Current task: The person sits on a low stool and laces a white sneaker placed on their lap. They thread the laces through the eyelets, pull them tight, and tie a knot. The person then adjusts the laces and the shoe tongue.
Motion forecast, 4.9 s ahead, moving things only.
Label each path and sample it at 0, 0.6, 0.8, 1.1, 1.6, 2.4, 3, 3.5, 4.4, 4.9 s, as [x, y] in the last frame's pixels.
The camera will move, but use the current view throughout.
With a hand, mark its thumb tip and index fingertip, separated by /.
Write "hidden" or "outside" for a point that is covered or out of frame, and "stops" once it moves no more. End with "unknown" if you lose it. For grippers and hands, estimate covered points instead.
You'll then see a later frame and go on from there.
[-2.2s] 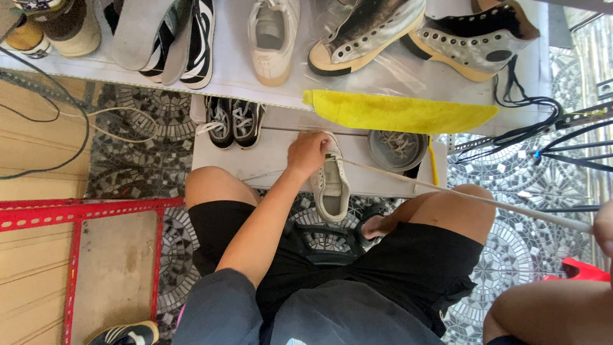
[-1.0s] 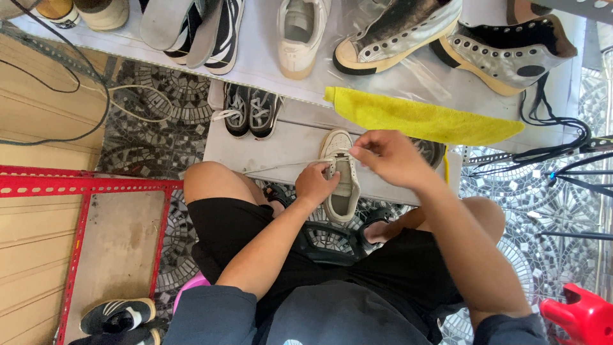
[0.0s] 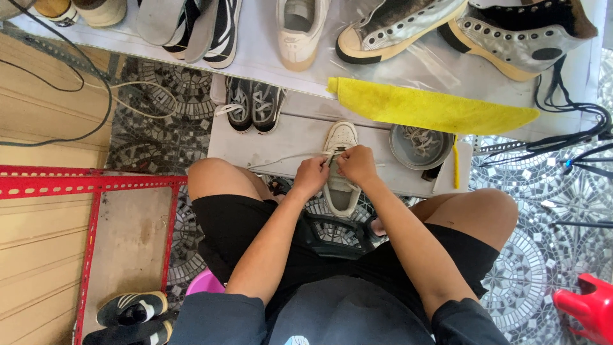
left hand: [325, 164]/[327, 160] [315, 165]/[322, 158] [314, 166]/[321, 159] [313, 166]/[321, 160] [316, 165]/[323, 159] [345, 193]/[339, 167] [346, 194]/[337, 167] [347, 194]/[336, 167] [346, 196]/[336, 167] [344, 194]/[337, 160]
right hand: [339, 160]/[339, 160] [333, 158]/[333, 162] [332, 158]/[332, 163] [331, 158]/[332, 163] [333, 160]/[332, 163] [345, 160]/[345, 161] [348, 163]/[348, 165] [349, 168]/[345, 167] [350, 164]/[340, 162] [351, 161]/[344, 160]

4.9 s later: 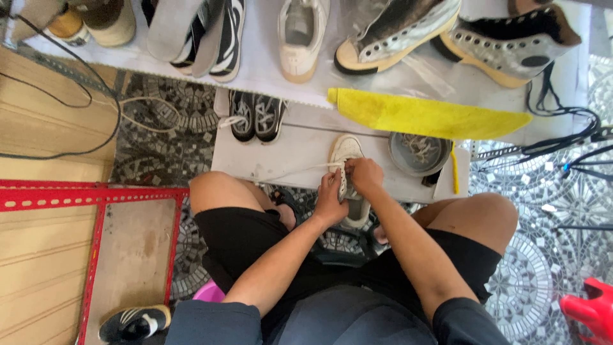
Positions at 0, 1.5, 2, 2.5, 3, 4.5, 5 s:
white shoelace: [338, 164] [344, 164] [343, 164] [347, 164] [348, 165] [350, 166] [352, 169]
left hand: [346, 202]/[338, 169] [345, 189]/[344, 164] [351, 187]/[343, 168] [347, 191]/[345, 168] [345, 191]/[345, 168] [346, 167]/[345, 169] [339, 165]/[338, 169]

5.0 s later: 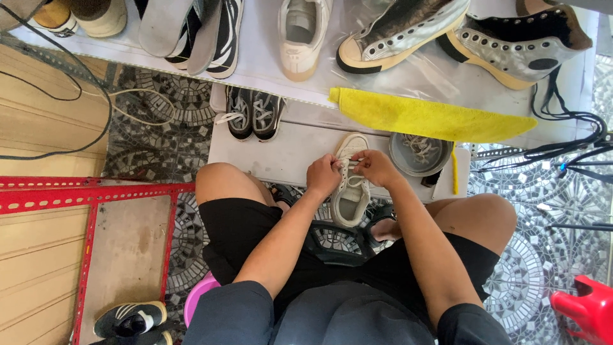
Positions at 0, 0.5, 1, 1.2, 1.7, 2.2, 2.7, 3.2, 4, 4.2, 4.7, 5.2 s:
white low-top sneaker: [351, 180] [349, 179] [350, 179] [350, 178] [350, 178] [350, 178] [351, 180] [351, 178] [347, 175] [348, 170] stops
white shoelace: [351, 167] [350, 164] [352, 161] [352, 159] [356, 158] [360, 161] [367, 160] [363, 160] [353, 156] [352, 152] [348, 153] [338, 158]
left hand: [338, 163]/[337, 166] [341, 164]/[339, 169] [341, 165]/[339, 167] [341, 165]/[339, 167] [333, 162]/[334, 165] [335, 164]/[336, 167] [341, 167]/[337, 170] [334, 163]/[333, 171] [345, 177]/[336, 171] [343, 162]/[336, 171] [331, 157]/[333, 169] [319, 163]/[318, 175]
right hand: [355, 169]/[352, 160] [358, 166]/[354, 161] [360, 165]/[360, 165] [359, 160]/[356, 153] [369, 152]/[362, 147] [384, 153]/[378, 143] [408, 147]/[408, 144] [411, 158]/[409, 155] [379, 163]/[370, 166] [381, 161]/[377, 158] [352, 174]/[384, 161] [360, 175]/[364, 164]

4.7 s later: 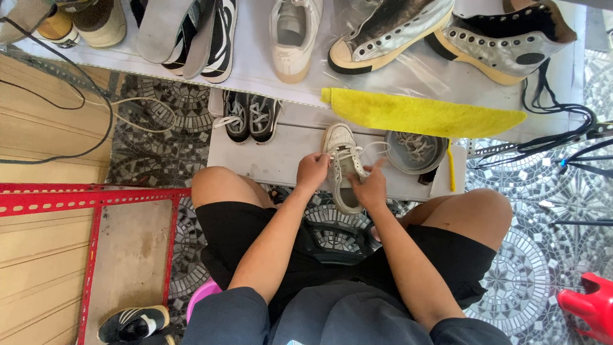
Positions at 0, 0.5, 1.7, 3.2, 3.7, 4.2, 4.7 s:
white shoelace: [345, 152] [335, 157] [330, 159] [340, 155] [339, 157] [334, 159] [329, 162]
left hand: [328, 157]/[330, 169] [316, 162]/[315, 175] [285, 178]/[269, 188] [337, 158]/[331, 169] [326, 162]/[326, 168] [314, 168]/[314, 176] [299, 172]/[298, 179]
right hand: [350, 173]/[381, 160] [358, 175]/[361, 163] [357, 175]/[361, 166] [355, 177]/[362, 163] [358, 176]/[361, 156] stops

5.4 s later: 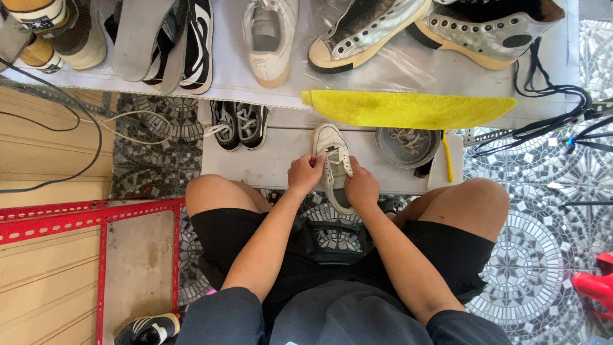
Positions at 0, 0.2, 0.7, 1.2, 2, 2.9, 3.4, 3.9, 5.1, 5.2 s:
left hand: [325, 158]/[321, 163] [325, 159]/[322, 164] [314, 161]/[314, 166] [305, 164]/[306, 170] [324, 161]/[321, 164] stops
right hand: [350, 174]/[351, 155] [350, 175]/[351, 155] [350, 175]/[352, 155] [350, 175]/[352, 155] [348, 175]/[351, 155] [350, 178]/[353, 159] [336, 167]/[332, 159] [329, 160]/[332, 161] [327, 165]/[328, 163] [327, 166]/[327, 163]

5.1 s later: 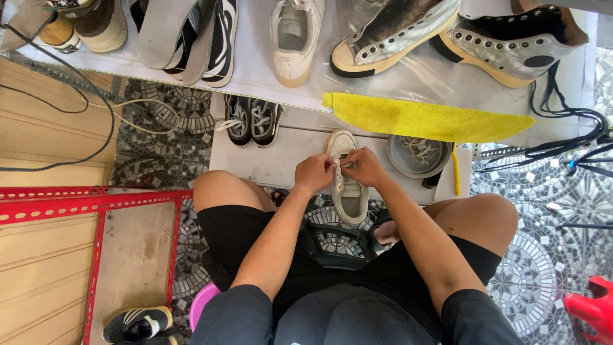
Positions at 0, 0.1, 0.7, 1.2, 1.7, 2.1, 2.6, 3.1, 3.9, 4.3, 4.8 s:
white low-top sneaker: [347, 176] [348, 175] [348, 176] [349, 176] [350, 176] [349, 176] [348, 176] [347, 177] [357, 176] [368, 183] [365, 182]
white shoelace: [338, 160] [339, 160] [338, 161] [339, 161] [341, 165] [343, 163] [342, 162] [340, 164] [341, 176] [359, 188] [360, 178]
left hand: [334, 166]/[332, 166] [335, 165]/[333, 166] [333, 166]/[333, 169] [333, 168]/[331, 174] [338, 167]/[333, 173] [337, 167]/[334, 175] [338, 167]/[334, 170] [335, 167]/[333, 171] [334, 194]/[330, 199] [350, 217]/[349, 220] [354, 194]/[348, 195]
right hand: [339, 168]/[339, 165] [338, 168]/[339, 165] [338, 165]/[340, 166] [339, 164]/[344, 166] [348, 156]/[343, 162] [351, 176]/[362, 160] [362, 180]/[364, 166] [362, 180]/[364, 168] [380, 173]/[374, 165] [391, 169]/[387, 165] [390, 171]/[384, 168]

